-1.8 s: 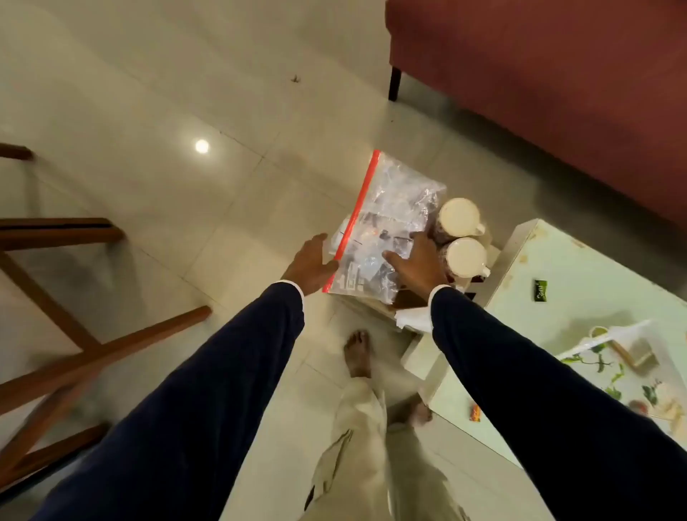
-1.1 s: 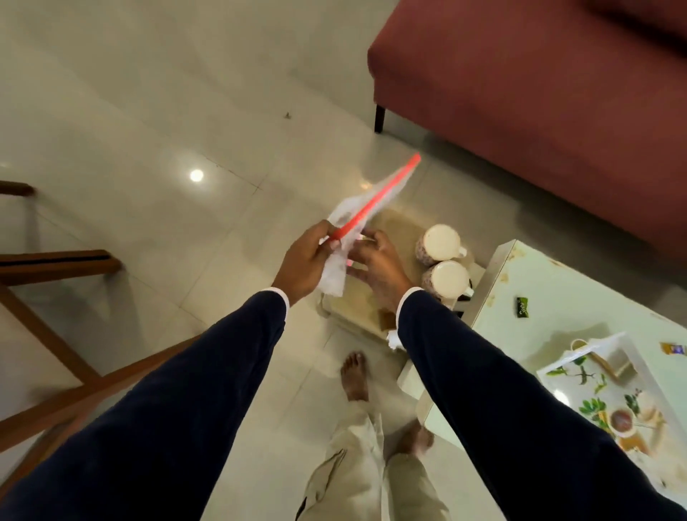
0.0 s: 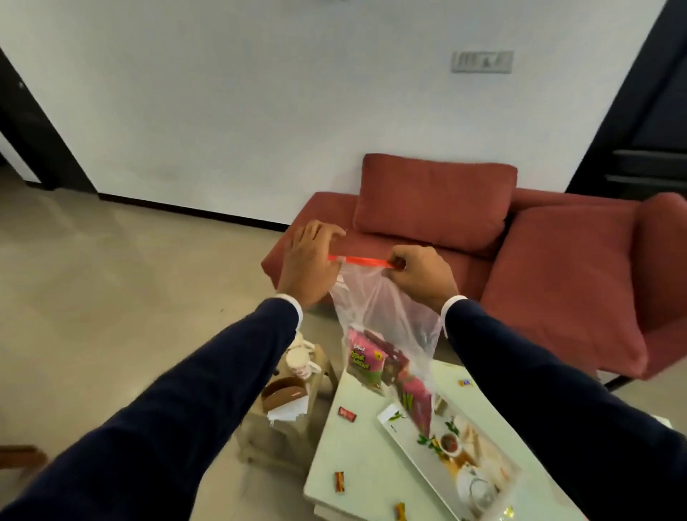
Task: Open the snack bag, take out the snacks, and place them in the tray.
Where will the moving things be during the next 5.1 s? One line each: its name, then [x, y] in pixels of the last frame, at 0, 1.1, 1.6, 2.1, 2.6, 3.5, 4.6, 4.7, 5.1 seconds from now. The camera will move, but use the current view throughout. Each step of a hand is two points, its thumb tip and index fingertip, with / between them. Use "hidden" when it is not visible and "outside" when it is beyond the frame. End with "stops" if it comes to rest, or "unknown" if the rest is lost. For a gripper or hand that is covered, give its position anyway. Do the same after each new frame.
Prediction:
clear zip bag with red seal: [386, 333] [407, 360] [472, 378] [538, 401] [504, 375] [513, 370] [514, 398] [518, 400] [498, 364]
left hand: [338, 262]/[340, 242] [403, 319]/[410, 317] [470, 328]/[467, 325] [502, 328]/[505, 331] [504, 323]/[504, 327] [497, 322]/[503, 326] [503, 335]/[500, 347] [495, 337]/[495, 343] [440, 319]/[439, 320]
right hand: [384, 272]/[392, 270] [408, 325]/[407, 312] [477, 334]/[470, 324] [519, 340]/[511, 326] [512, 332]/[504, 326] [508, 328]/[500, 322] [506, 342]/[506, 339] [514, 343]/[517, 337] [570, 334]/[551, 335]

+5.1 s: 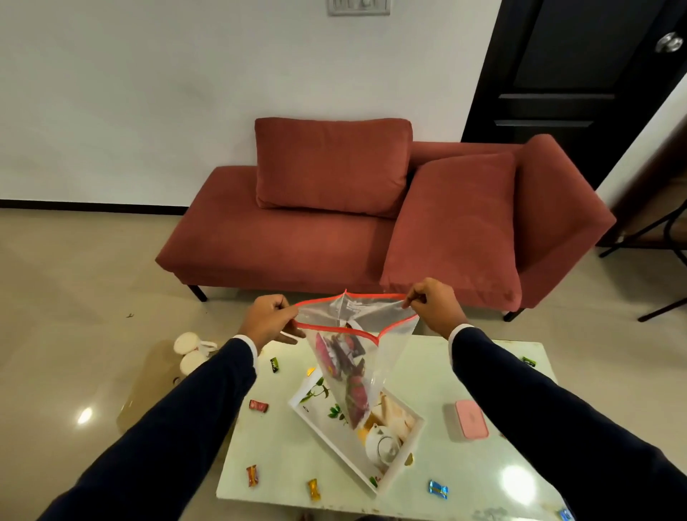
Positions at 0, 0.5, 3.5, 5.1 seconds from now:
clear zip bag with red seal: [354, 349] [331, 324] [402, 233] [237, 309]
pink Tedhe Medhe snack packet: hidden hidden [388, 201] [373, 310]
pink Tedhe Medhe snack packet: hidden hidden [372, 312] [241, 369]
maroon and yellow aloo bhujia packet: hidden hidden [319, 241] [180, 336]
left hand: [295, 313]/[290, 316] [289, 275]/[300, 293] [318, 242]/[331, 245] [176, 339]/[182, 371]
right hand: [423, 305]/[406, 309] [340, 289]/[330, 297] [383, 210]/[389, 227] [382, 318]/[381, 301]

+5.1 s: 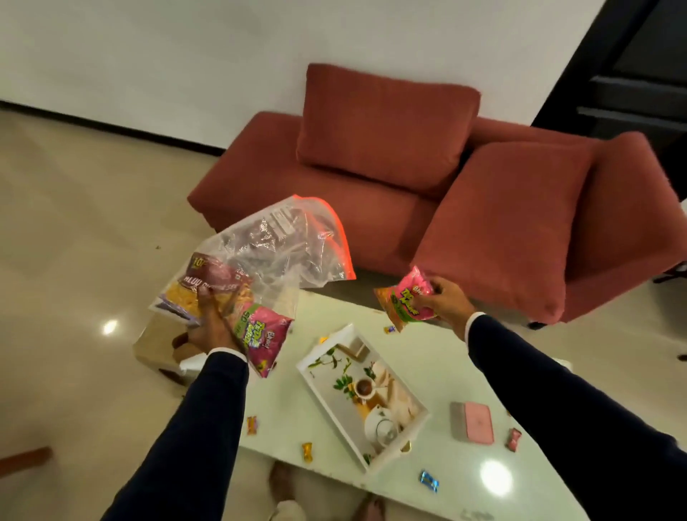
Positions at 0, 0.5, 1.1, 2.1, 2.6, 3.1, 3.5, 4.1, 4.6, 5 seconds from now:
clear zip bag with red seal: [263, 269] [261, 304] [274, 314] [349, 318] [382, 308] [372, 293] [359, 286] [363, 287] [270, 305] [258, 317]
pink Tedhe Medhe snack packet: [406, 299] [322, 353] [316, 361] hidden hidden [314, 363] stops
pink Tedhe Medhe snack packet: [258, 331] [255, 352] [261, 364] [305, 371] [338, 354] [346, 338] [371, 274] [382, 307] [394, 302] [351, 338]
maroon and yellow aloo bhujia packet: [202, 286] [214, 311] [229, 320] [292, 295] [324, 268] [311, 264] [292, 260] [299, 260] [216, 309] [214, 332]
left hand: [198, 290]/[200, 321] [218, 312]/[220, 322] [229, 324]/[232, 328] [288, 299]/[300, 304] [330, 279]/[326, 270] [313, 272]/[303, 272] [297, 267]/[284, 270] [302, 264]/[287, 265] [208, 307]/[198, 324] [213, 333]/[215, 341]
right hand: [414, 310]/[416, 290] [325, 356]/[322, 345] [314, 360]/[324, 358] [358, 331]/[360, 315] unknown

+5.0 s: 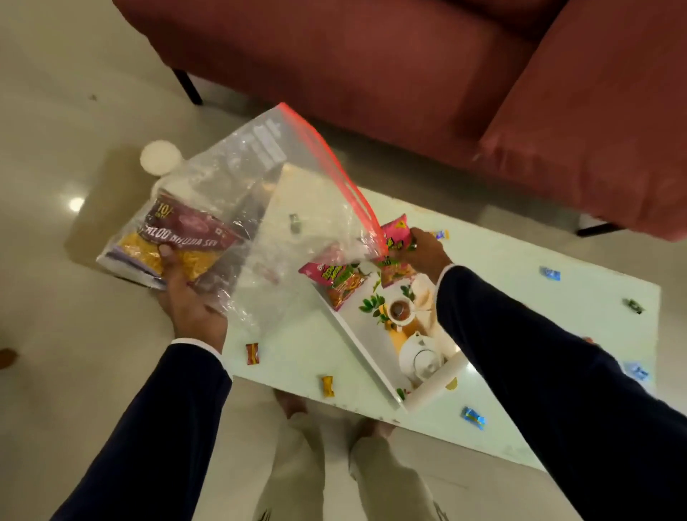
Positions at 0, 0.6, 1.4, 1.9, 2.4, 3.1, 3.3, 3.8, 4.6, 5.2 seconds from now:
clear zip bag with red seal: [252, 215] [287, 233] [466, 244] [605, 304] [518, 252] [337, 204] [273, 191] [268, 220] [295, 245] [454, 276]
pink Tedhe Medhe snack packet: [393, 250] [370, 242] stops
maroon and yellow aloo bhujia packet: [177, 238] [218, 241] [277, 192] [374, 254] [439, 260] [546, 207] [534, 215] [387, 294] [372, 297] hidden
salted peanuts packet: hidden hidden hidden [346, 124] [281, 135] [147, 163] [103, 167] [181, 202] [238, 211] [329, 193]
left hand: [173, 244]/[183, 252] [214, 244]/[218, 243] [230, 191]/[249, 182] [308, 201]/[345, 167] [280, 162]/[279, 151] [125, 181]/[166, 186] [90, 184]/[117, 191] [174, 212]/[186, 213] [227, 225]/[251, 222] [316, 195]/[322, 203]
right hand: [385, 254]/[399, 247] [375, 237]/[391, 235] [603, 286]/[549, 234] [497, 457]/[400, 232] [463, 306]/[457, 255] [588, 237]/[566, 210] [551, 244]/[548, 207] [406, 313]/[407, 289] [382, 306]/[384, 287] [651, 241]/[621, 192]

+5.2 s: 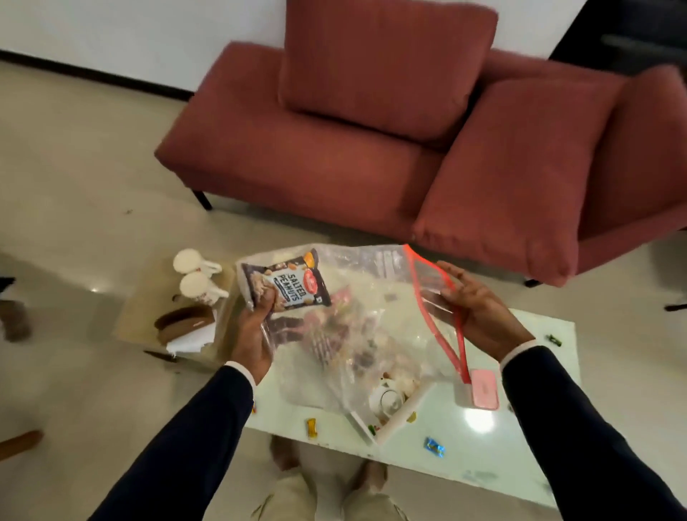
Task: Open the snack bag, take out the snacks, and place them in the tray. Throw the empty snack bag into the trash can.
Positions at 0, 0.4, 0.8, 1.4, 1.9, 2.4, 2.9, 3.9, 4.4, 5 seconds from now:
clear zip bag with red seal: [354, 320] [454, 338] [481, 365] [447, 354] [317, 294] [268, 312] [267, 319] [267, 327] [265, 331] [321, 368]
salted peanuts packet: [286, 284] [338, 270] [396, 301] [427, 298] [417, 295] [367, 333] [358, 324] stops
left hand: [276, 286]/[284, 287] [333, 275]/[338, 279] [366, 287]/[382, 294] [396, 341]/[363, 295] [290, 329]/[289, 318] [268, 336]/[264, 331] [264, 332]/[260, 330] [265, 332]/[257, 339] [265, 344]/[257, 336] [315, 363]/[300, 330]
right hand: [441, 293]/[434, 269] [464, 310]/[443, 309] [420, 316]/[414, 291] [433, 306]/[431, 293] [427, 300]/[428, 289] [365, 329]/[361, 324] [348, 341]/[355, 337] [347, 350]/[349, 346] [347, 345]/[350, 337] [332, 363]/[350, 328]

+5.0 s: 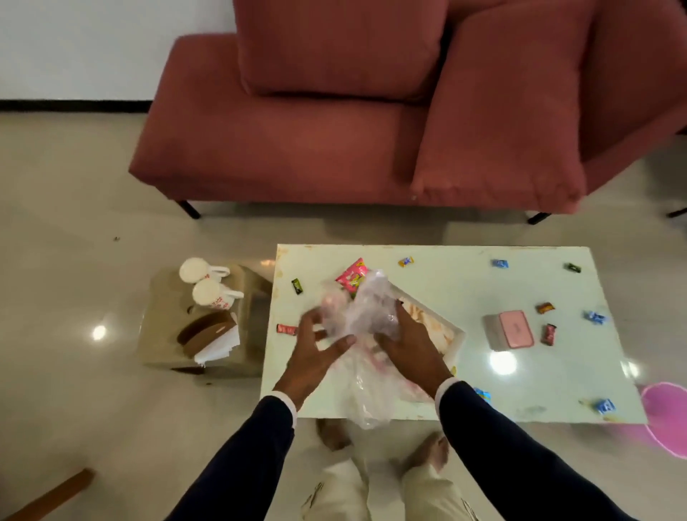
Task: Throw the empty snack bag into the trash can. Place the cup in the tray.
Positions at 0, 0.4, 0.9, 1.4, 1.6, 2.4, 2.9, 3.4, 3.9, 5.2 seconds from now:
clear zip bag with red seal: [367, 338] [509, 397] outside outside outside outside outside [682, 408] outside hidden
left hand: [360, 335]/[333, 308] [457, 402]/[490, 353] outside outside outside outside outside/[686, 411] outside/[684, 412] outside outside
right hand: [374, 332]/[382, 295] [491, 403]/[482, 394] outside outside outside outside outside outside outside outside

